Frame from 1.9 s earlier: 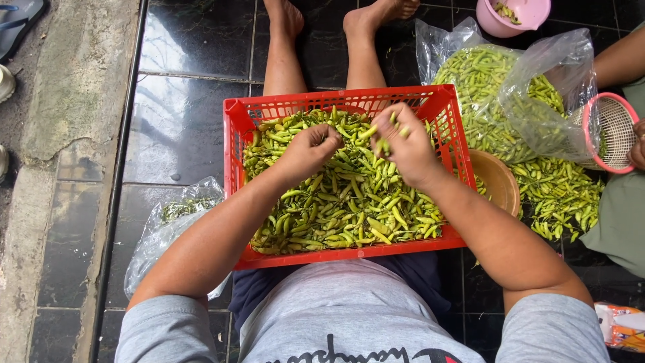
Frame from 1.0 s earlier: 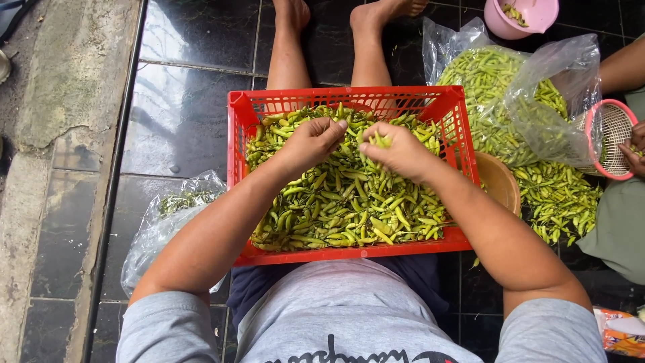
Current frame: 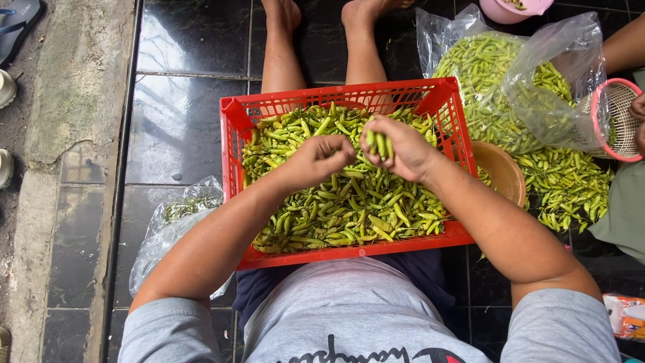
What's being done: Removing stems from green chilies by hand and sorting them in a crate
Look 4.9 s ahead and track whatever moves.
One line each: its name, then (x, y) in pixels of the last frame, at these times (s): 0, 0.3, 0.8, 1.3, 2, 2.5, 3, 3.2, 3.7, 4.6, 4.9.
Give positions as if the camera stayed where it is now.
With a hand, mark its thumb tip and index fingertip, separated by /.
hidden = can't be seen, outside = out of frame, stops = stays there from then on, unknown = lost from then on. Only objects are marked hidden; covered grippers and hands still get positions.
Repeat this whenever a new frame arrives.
handful of green chilies: (379, 143) (376, 134) (359, 154) (378, 133) (379, 145) (373, 139) (350, 170) (372, 134) (379, 132) (375, 136) (349, 161)
left hand: (348, 150)/(352, 161) (331, 133)/(336, 140) (338, 132)/(341, 138) (341, 139)/(344, 142) (351, 151)/(352, 151) (329, 126)/(331, 131) (338, 125)/(342, 129) (339, 129)/(341, 137) (349, 150)/(351, 152) (331, 124)/(328, 133) (332, 131)/(334, 138)
right hand: (369, 123)/(367, 131) (362, 136)/(358, 130) (352, 151)/(353, 147) (362, 141)/(359, 135) (364, 123)/(366, 133) (356, 146)/(358, 141) (348, 165)/(348, 161) (359, 142)/(354, 138) (367, 116)/(368, 123) (356, 141)/(361, 136) (348, 159)/(348, 153)

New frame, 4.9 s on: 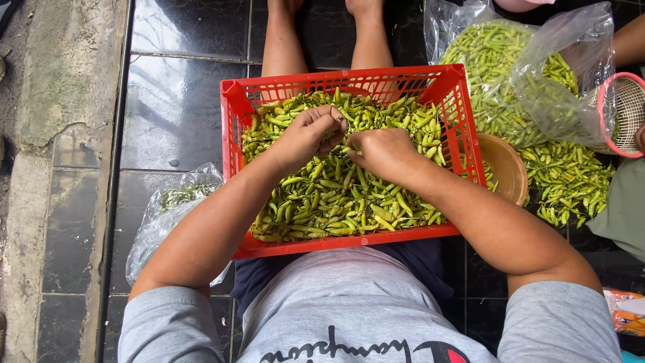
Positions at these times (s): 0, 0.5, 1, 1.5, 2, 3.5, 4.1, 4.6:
handful of green chilies: (355, 152) (382, 141) (384, 138) (381, 142) (381, 146) (380, 141) (411, 140) (517, 162)
left hand: (339, 121)/(341, 129) (358, 130)/(346, 150) (353, 131)/(346, 158) (354, 141)/(349, 159) (351, 148)/(353, 157) (344, 139)/(350, 144) (359, 145)/(354, 149) (338, 103)/(339, 117)
right hand: (354, 150)/(354, 144) (363, 141)/(358, 140) (366, 147)/(360, 144) (367, 150)/(365, 145) (365, 145)/(369, 142) (365, 132)/(371, 131) (400, 131)/(404, 131) (506, 174)/(516, 158)

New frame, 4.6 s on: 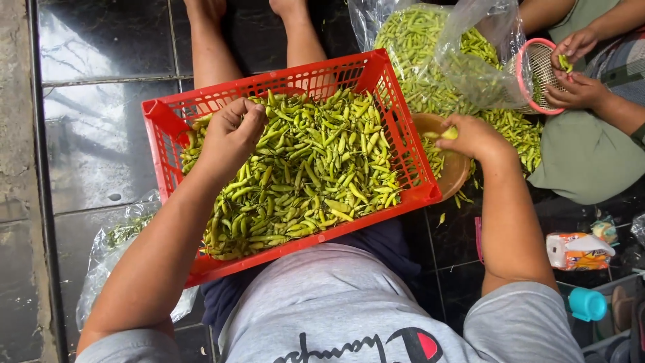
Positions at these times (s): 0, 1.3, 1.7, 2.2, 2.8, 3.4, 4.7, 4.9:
left hand: (259, 106)/(264, 120) (270, 138)/(277, 149) (277, 134)/(283, 152) (262, 131)/(270, 144) (269, 131)/(269, 153) (259, 117)/(259, 146) (262, 135)/(265, 143) (255, 136)/(267, 138)
right hand: (439, 147)/(446, 130) (287, 127)/(283, 115) (285, 117)/(286, 111) (305, 111)/(296, 108) (294, 152)/(293, 150) (292, 154)/(301, 148) (307, 127)/(298, 127) (315, 158)/(319, 150)

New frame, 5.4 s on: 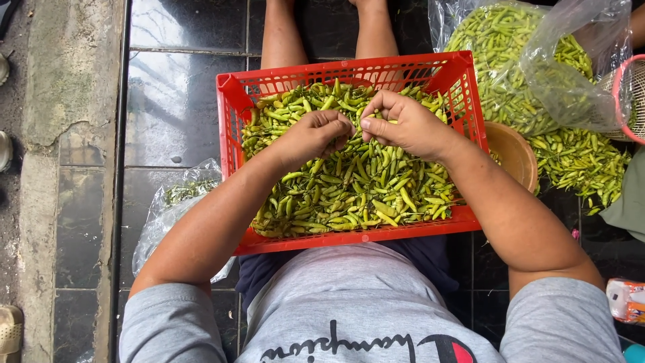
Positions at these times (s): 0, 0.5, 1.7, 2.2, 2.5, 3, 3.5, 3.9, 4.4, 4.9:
small bunch of green chilies: (375, 119) (377, 129) hidden (363, 132) (363, 132) (376, 140) (369, 151) (371, 138) (372, 119) (378, 130)
left hand: (346, 124)/(348, 135) (359, 135)/(357, 142) (331, 111)/(340, 114) (350, 136)/(347, 146) (352, 132)/(353, 148) (320, 106)/(332, 108) (334, 108)/(338, 125) (348, 117)/(338, 139) (361, 132)/(346, 149) (363, 143)/(355, 152)
right hand: (365, 125)/(363, 118) (366, 115)/(371, 118) (360, 159)/(358, 159) (369, 131)/(370, 128) (367, 135)/(363, 133) (378, 148)/(368, 142) (364, 157)/(367, 146) (364, 149)/(363, 140) (368, 106)/(371, 112) (369, 102)/(370, 114)

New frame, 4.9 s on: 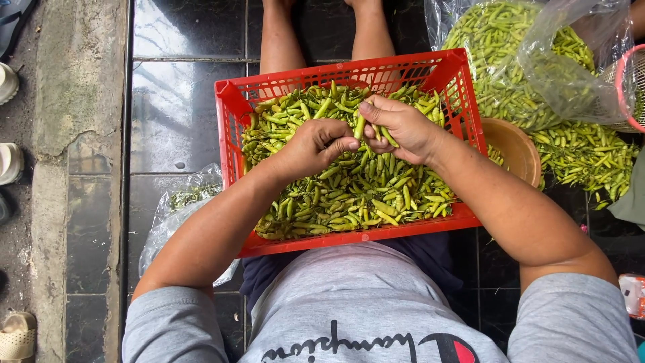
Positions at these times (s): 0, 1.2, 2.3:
small bunch of green chilies: (374, 130) (357, 142) (379, 114)
left hand: (358, 143)/(351, 153) (329, 115)/(338, 119) (353, 124)/(350, 119)
right hand: (364, 103)/(366, 114) (363, 144)/(356, 134) (367, 104)/(361, 102)

